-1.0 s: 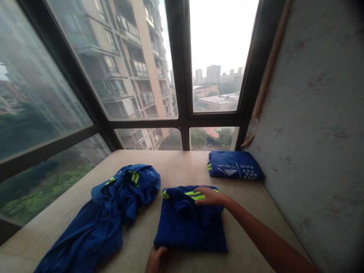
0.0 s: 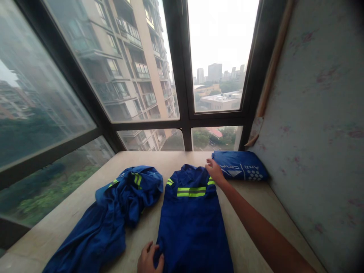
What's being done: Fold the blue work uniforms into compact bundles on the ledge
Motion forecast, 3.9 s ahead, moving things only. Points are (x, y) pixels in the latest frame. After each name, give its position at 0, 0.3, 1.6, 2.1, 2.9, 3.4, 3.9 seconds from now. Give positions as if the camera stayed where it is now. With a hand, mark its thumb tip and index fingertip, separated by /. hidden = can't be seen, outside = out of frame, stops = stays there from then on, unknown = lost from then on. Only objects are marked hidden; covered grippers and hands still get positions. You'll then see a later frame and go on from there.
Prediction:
blue work shirt with neon chest stripes: (192, 218) (192, 220) (177, 219) (176, 218) (192, 228) (206, 224) (205, 230)
left hand: (162, 253)/(159, 247) (166, 232)/(160, 229) (165, 233)/(167, 222) (162, 239)/(169, 231) (157, 251)/(166, 248) (198, 241)/(204, 239) outside/(199, 252)
right hand: (203, 172)/(204, 167) (215, 211)/(215, 202) unknown

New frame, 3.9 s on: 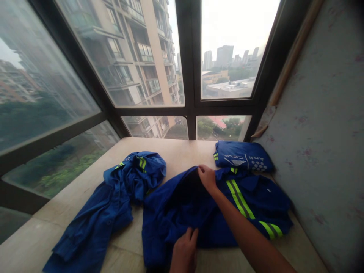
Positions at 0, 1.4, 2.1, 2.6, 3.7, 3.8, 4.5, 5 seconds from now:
blue work shirt with neon chest stripes: (205, 212) (210, 211) (190, 198) (191, 182) (197, 187) stops
left hand: (189, 248)/(198, 230) (163, 227)/(167, 215) (166, 230)/(168, 224) (188, 224)/(190, 211) (190, 223)/(192, 214) (190, 226)/(193, 217) (193, 224)/(194, 217) (191, 223)/(192, 218)
right hand: (199, 170)/(196, 168) (236, 212)/(242, 202) (211, 183)/(203, 177) (197, 218)/(188, 204) (216, 220)/(210, 207) (227, 221)/(224, 207) (202, 233)/(195, 229) (200, 237)/(194, 234)

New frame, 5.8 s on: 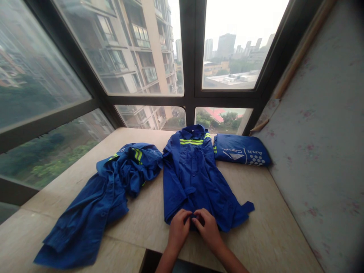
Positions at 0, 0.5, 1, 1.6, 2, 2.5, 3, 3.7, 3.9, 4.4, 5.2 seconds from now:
blue work shirt with neon chest stripes: (195, 179) (196, 179) (195, 179) (196, 183) (196, 183) (195, 184) (196, 184) (195, 192) (195, 193) (195, 194) (195, 196)
left hand: (189, 217)/(195, 216) (189, 215)/(195, 214) (190, 215)/(194, 217) (181, 225)/(190, 221) (177, 203)/(185, 196) (189, 208)/(195, 200) (193, 203)/(198, 202) (169, 209)/(174, 205) (177, 207)/(184, 197) (194, 196)/(198, 194) (194, 195)/(199, 193)
right hand: (196, 218)/(193, 218) (195, 214)/(192, 216) (196, 213)/(190, 213) (220, 204)/(215, 196) (201, 204)/(196, 202) (201, 202)/(197, 204) (201, 200)/(196, 200) (221, 193)/(217, 190) (208, 193)/(202, 187) (202, 195)/(197, 194) (200, 194)/(196, 193)

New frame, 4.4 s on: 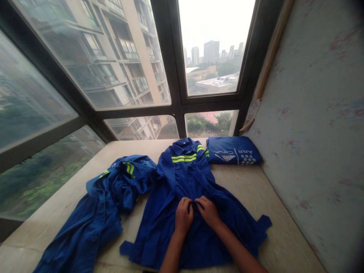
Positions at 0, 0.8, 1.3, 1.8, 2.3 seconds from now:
blue work shirt with neon chest stripes: (192, 203) (192, 205) (192, 206) (193, 212) (194, 206)
left hand: (191, 206)/(194, 203) (191, 205)/(195, 202) (190, 205)/(195, 203) (172, 212)/(177, 208) (191, 193)/(193, 189)
right hand: (199, 203)/(194, 203) (197, 203)/(193, 202) (198, 197)/(195, 200) (218, 196)/(213, 193) (196, 189)/(192, 189)

